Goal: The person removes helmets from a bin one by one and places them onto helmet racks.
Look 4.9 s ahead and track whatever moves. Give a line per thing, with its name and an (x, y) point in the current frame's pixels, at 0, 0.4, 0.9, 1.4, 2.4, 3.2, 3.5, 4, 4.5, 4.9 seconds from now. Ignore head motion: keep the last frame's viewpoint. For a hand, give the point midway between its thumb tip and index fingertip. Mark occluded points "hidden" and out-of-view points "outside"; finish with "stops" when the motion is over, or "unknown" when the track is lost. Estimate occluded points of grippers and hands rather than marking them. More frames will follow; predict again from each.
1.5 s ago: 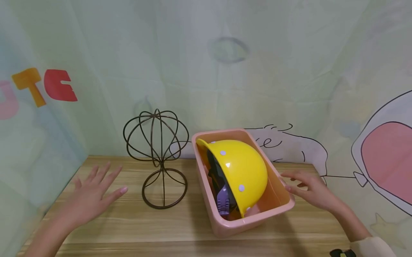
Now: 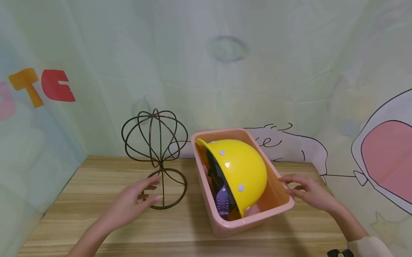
left hand: (156, 185) (174, 183) (191, 176) (206, 165) (217, 160) (218, 160) (218, 160) (217, 159) (217, 158) (215, 156)

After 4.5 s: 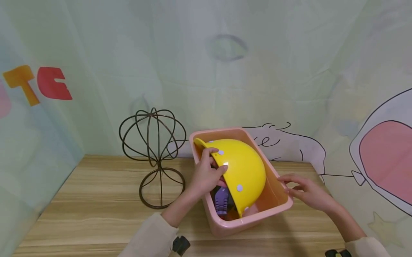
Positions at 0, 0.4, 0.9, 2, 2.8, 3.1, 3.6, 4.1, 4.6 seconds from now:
yellow hard hat: (239, 170) (239, 170) (239, 170) (239, 170) (239, 170) (239, 169) (240, 162) (240, 158) (239, 153)
left hand: (215, 157) (213, 156) (213, 155) (212, 159) (212, 158) (212, 157) (210, 150) (208, 148) (203, 142)

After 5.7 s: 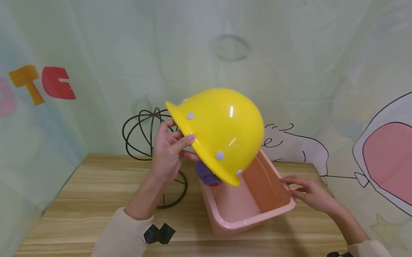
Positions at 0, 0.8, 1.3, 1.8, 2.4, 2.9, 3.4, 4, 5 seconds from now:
yellow hard hat: (222, 131) (196, 120) (179, 118) (173, 121) (167, 126) (160, 130) (160, 131) stops
left hand: (181, 128) (153, 120) (134, 121) (128, 126) (121, 133) (113, 141) (114, 144) stops

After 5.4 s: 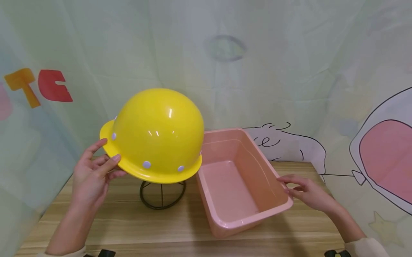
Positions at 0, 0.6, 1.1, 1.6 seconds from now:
left hand: (108, 147) (109, 153) (112, 159) (109, 159)

